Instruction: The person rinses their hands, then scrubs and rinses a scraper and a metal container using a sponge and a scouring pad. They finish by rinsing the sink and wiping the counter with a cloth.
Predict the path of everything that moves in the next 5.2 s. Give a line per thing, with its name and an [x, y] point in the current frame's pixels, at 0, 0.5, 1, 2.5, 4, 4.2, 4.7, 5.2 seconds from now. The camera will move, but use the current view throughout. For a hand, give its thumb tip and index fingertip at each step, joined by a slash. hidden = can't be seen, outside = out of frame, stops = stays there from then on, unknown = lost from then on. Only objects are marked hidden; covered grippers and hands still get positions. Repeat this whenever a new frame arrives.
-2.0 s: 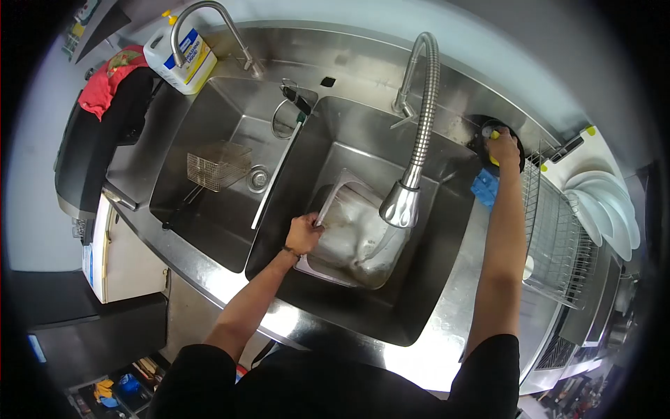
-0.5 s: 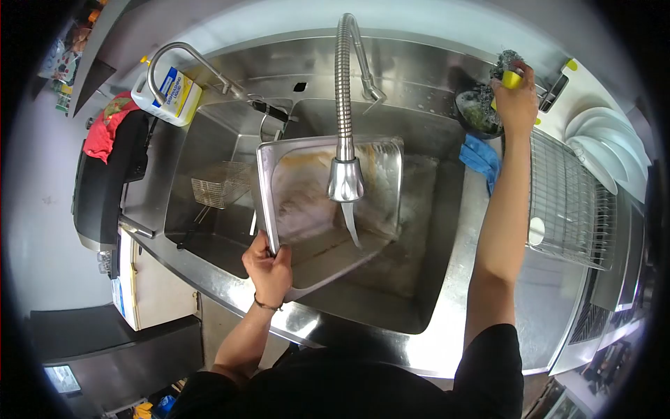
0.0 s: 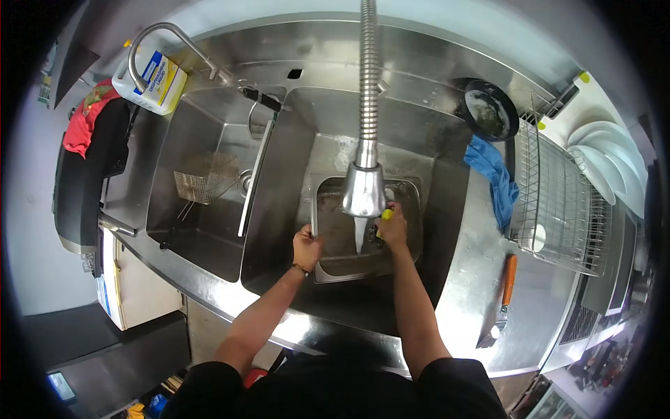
rectangular metal container: [366, 227] [363, 223] [358, 217] [359, 218] [360, 219] [359, 219] [361, 219] [352, 211]
yellow sponge: [386, 217] [361, 211] [337, 203] [359, 245] [352, 194] [364, 197] [345, 193] [375, 185]
steel wool scouring pad: [376, 230] [354, 211] [330, 200] [355, 241] [341, 197] [349, 201] [335, 192] [364, 189]
left hand: [320, 233]/[321, 228] [314, 214]/[313, 222] [311, 212]/[310, 219] [310, 211]/[309, 220] [314, 210]/[314, 216] [314, 210]/[313, 217] [316, 210]/[315, 216] [307, 207]/[307, 215]
right hand: [378, 217]/[390, 203] [350, 210]/[356, 199] [332, 211]/[335, 198] [353, 244]/[350, 240] [342, 185]/[357, 183] [359, 186]/[374, 185] [344, 184]/[361, 182] [372, 185]/[378, 174]

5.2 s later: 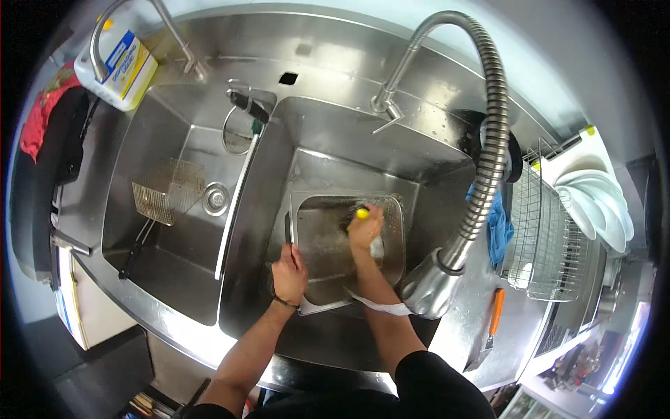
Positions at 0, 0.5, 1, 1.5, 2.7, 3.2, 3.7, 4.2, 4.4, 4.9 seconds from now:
rectangular metal container: [347, 249] [333, 246] [330, 249] [333, 254] [348, 258] [355, 259] [357, 263] [348, 246] stops
yellow sponge: [362, 214] [384, 232] [373, 258] [361, 283] [356, 247] hidden hidden hidden hidden hidden
steel wool scouring pad: [351, 217] hidden hidden hidden [344, 233] hidden hidden hidden hidden hidden
left hand: [295, 243]/[294, 251] [294, 242]/[292, 253] [294, 243]/[292, 252] [299, 245]/[296, 255] [305, 245]/[301, 254] [302, 245]/[300, 254] [303, 247]/[301, 255] [282, 240]/[283, 241] [285, 238]/[286, 244] [288, 241]/[286, 251]
right hand: [359, 213]/[367, 202] [359, 225]/[361, 220] [346, 262]/[348, 249] [338, 284]/[343, 273] [333, 233]/[344, 227] [310, 230]/[319, 221] [336, 233]/[345, 226] [298, 217]/[296, 209] [280, 229]/[280, 222] [285, 214]/[289, 205]

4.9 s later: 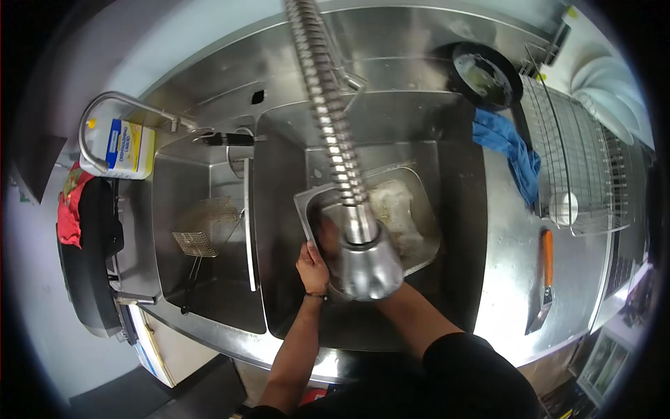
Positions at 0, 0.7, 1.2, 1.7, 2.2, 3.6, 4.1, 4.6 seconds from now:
rectangular metal container: [372, 225] [359, 232] [362, 232] [360, 239] [348, 242] [340, 235] [338, 241] [338, 241]
yellow sponge: hidden hidden hidden hidden [413, 218] hidden hidden [381, 267]
right hand: [312, 214]/[314, 205] [337, 225]/[337, 208] [324, 219]/[325, 203] [389, 260]/[392, 254] [392, 221]/[392, 212] [344, 200]/[356, 191] [361, 241]/[365, 234] [363, 260]/[366, 250]

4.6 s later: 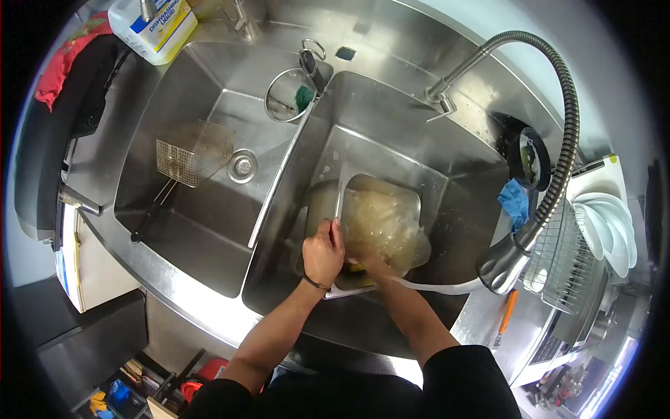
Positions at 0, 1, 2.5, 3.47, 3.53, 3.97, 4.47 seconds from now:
steel wool scouring pad: hidden [354, 290] hidden [357, 223] [371, 222] hidden hidden
left hand: [335, 219]/[332, 230] [336, 218]/[330, 231] [348, 227]/[341, 238] [345, 226]/[338, 236] [344, 226]/[339, 236] [345, 226]/[341, 234] [338, 220]/[334, 230]
right hand: [344, 253]/[349, 244] [359, 295]/[354, 276] [353, 241]/[363, 230] [358, 216]/[363, 212] [370, 218]/[371, 221] [353, 212]/[366, 205] [337, 210]/[345, 202]

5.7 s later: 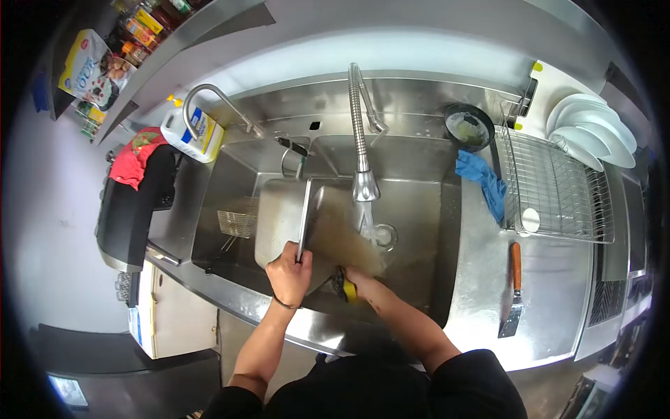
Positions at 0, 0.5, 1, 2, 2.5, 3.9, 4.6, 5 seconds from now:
rectangular metal container: [304, 230] [280, 224] [344, 241] [362, 237] [367, 245] stops
yellow sponge: [350, 290] [337, 284] [402, 295] [425, 293] [475, 131] [381, 261] [385, 263] [387, 264]
steel wool scouring pad: [339, 285] [322, 277] [394, 281] [416, 273] [463, 102] [285, 199] [292, 164] [292, 164]
left hand: [304, 247]/[299, 251] [293, 271]/[286, 277] [340, 278]/[329, 270] [338, 251]/[329, 247] [322, 253]/[317, 249] [291, 195]/[274, 187] [368, 209]/[372, 209] [386, 236]/[388, 239]
right hand: [342, 262]/[337, 269] [326, 247]/[321, 256] [373, 275]/[364, 283] [406, 270]/[413, 257] [453, 104]/[466, 92] [372, 235]/[372, 236] [372, 237]/[372, 229] [378, 245]/[376, 237]

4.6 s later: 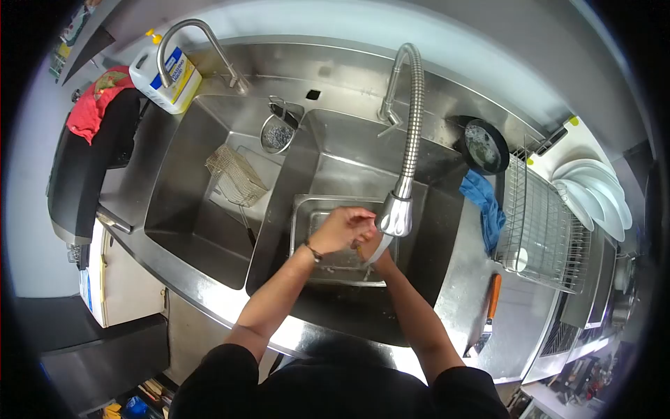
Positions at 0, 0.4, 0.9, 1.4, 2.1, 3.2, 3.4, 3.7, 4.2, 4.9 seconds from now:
rectangular metal container: [340, 241] [340, 241] [340, 241] [345, 241] [361, 234] [349, 236] [353, 241] [358, 233] [369, 218] [346, 206]
yellow sponge: [367, 271] [368, 271] [477, 142] [492, 129] hidden [389, 247] [397, 231] [359, 252] hidden hidden
left hand: [370, 218]/[372, 218] [381, 250]/[382, 252] [350, 235]/[341, 227] [302, 230]/[293, 224] [324, 219]/[317, 219] [351, 211]/[343, 195] [356, 221]/[350, 212] [346, 215]/[344, 211] [351, 203]/[348, 198] [283, 220]/[297, 221]
right hand: [354, 236]/[355, 227] [362, 249]/[360, 238] [483, 137]/[489, 130] [478, 130]/[476, 123] [333, 236]/[343, 222] [374, 251]/[376, 243] [384, 237]/[390, 227] [364, 236]/[382, 216] [376, 227]/[386, 208] [399, 230]/[378, 215]

